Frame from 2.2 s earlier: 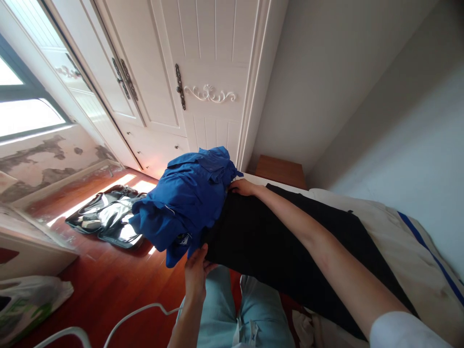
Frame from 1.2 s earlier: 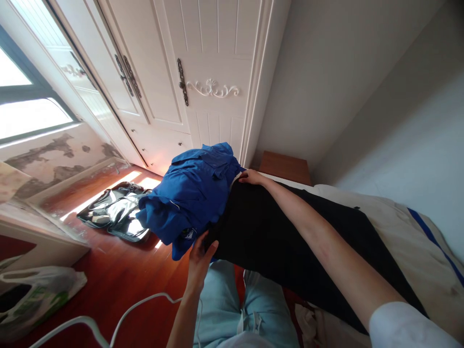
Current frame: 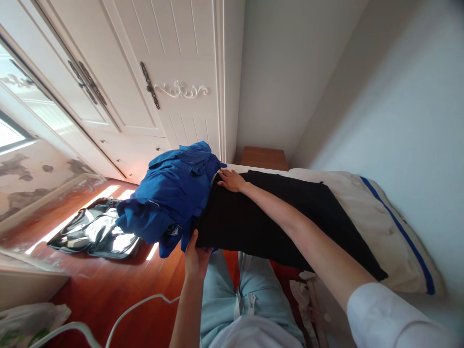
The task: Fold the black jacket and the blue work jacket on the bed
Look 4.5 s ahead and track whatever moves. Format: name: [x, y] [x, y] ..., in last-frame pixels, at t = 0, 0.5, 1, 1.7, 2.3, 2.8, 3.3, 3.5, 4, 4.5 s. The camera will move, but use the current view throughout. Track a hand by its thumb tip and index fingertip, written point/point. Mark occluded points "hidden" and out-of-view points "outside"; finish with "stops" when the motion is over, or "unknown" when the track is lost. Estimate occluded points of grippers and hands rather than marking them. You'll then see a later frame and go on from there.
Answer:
black jacket: [272, 222] [268, 218] [265, 220] [269, 222] [263, 219] [265, 222] [269, 222] [270, 221] stops
left hand: [198, 229]/[199, 225] [229, 240]/[222, 233] [231, 238]/[226, 230] [237, 238]/[230, 233] [235, 240]/[229, 232] [258, 238]/[249, 230] [248, 237]/[253, 229] [227, 241]/[226, 232] [204, 220]/[208, 213] [216, 219]/[210, 212]
right hand: [219, 183]/[219, 173] [283, 232]/[280, 210] [275, 193]/[277, 178] [248, 175]/[254, 165] [243, 178]/[247, 169] [263, 184]/[262, 183] [265, 184]/[261, 183] [264, 182]/[261, 179] [281, 284]/[263, 272] [282, 259]/[279, 241]

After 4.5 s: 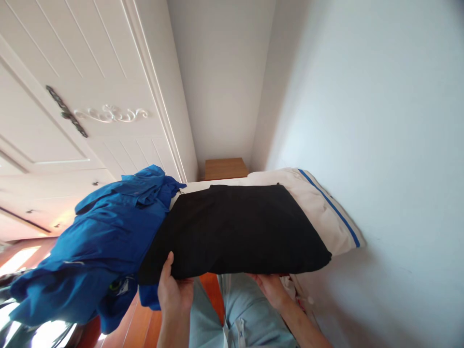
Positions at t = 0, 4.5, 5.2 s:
left hand: [175, 252]/[169, 246] [231, 213]/[216, 208] [232, 208]/[225, 203]
right hand: [253, 268]/[249, 250] [243, 221]/[224, 214] [254, 195]/[254, 195]

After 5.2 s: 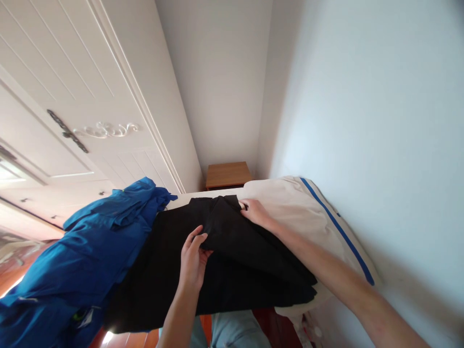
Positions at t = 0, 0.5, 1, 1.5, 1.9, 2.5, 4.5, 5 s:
black jacket: [214, 259] [216, 263] [219, 262] [220, 262] [221, 262] [228, 257] [303, 234] [304, 237]
left hand: [208, 234]/[203, 226] [211, 222]/[213, 214] [223, 229]/[234, 228] [163, 323]/[160, 323] [163, 291]/[152, 287] [162, 280]/[145, 272] [254, 181]/[253, 187] [264, 204]/[258, 208]
right hand: [243, 213]/[242, 213] [242, 203]/[239, 208] unknown

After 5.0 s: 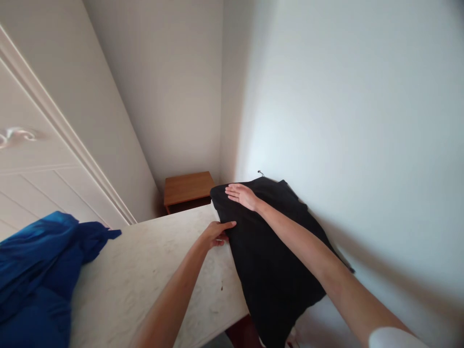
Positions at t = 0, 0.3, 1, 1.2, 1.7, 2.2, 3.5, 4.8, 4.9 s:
left hand: [237, 224]/[231, 229] [234, 229]/[226, 227] [236, 200]/[230, 194] [232, 202]/[224, 197] [238, 206]/[233, 198] [243, 217]/[236, 208] [247, 233]/[232, 223] [251, 207]/[250, 199] [252, 209]/[250, 201]
right hand: [230, 191]/[224, 190] [242, 194]/[241, 188] [247, 187]/[249, 185] [253, 187]/[256, 190] [249, 195]/[250, 186] [261, 194]/[261, 189] [272, 212]/[269, 202] [262, 238]/[256, 222] [261, 232]/[260, 215]

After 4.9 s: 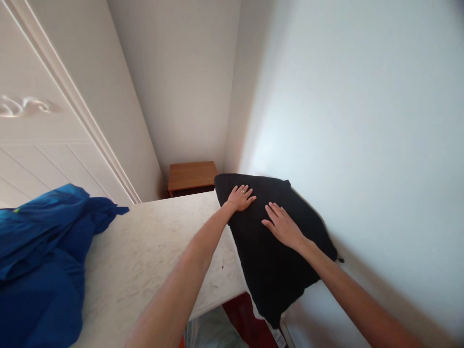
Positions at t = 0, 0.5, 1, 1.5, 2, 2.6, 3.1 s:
blue work jacket: [46, 249] [46, 249] [46, 249] [46, 249] [43, 283] [85, 253] [171, 243]
left hand: [255, 198]/[253, 191] [254, 196]/[252, 192] [225, 214]/[226, 203] outside outside unknown
right hand: [263, 219]/[263, 204] [313, 263]/[315, 248] [252, 268]/[242, 253] outside outside unknown

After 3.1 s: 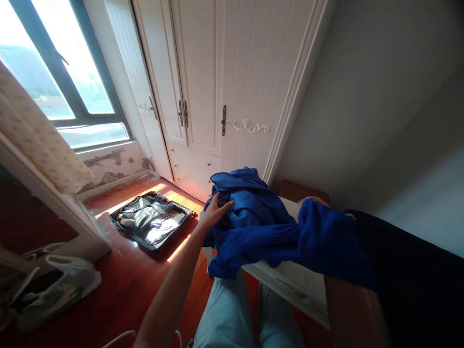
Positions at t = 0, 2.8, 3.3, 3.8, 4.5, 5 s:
blue work jacket: [286, 232] hidden hidden [435, 277] [392, 304] [357, 307]
left hand: [234, 202]/[223, 192] [249, 205]/[242, 201] [266, 212]/[259, 187] [273, 208]/[262, 191] [307, 261]/[318, 258] [307, 246]/[323, 247]

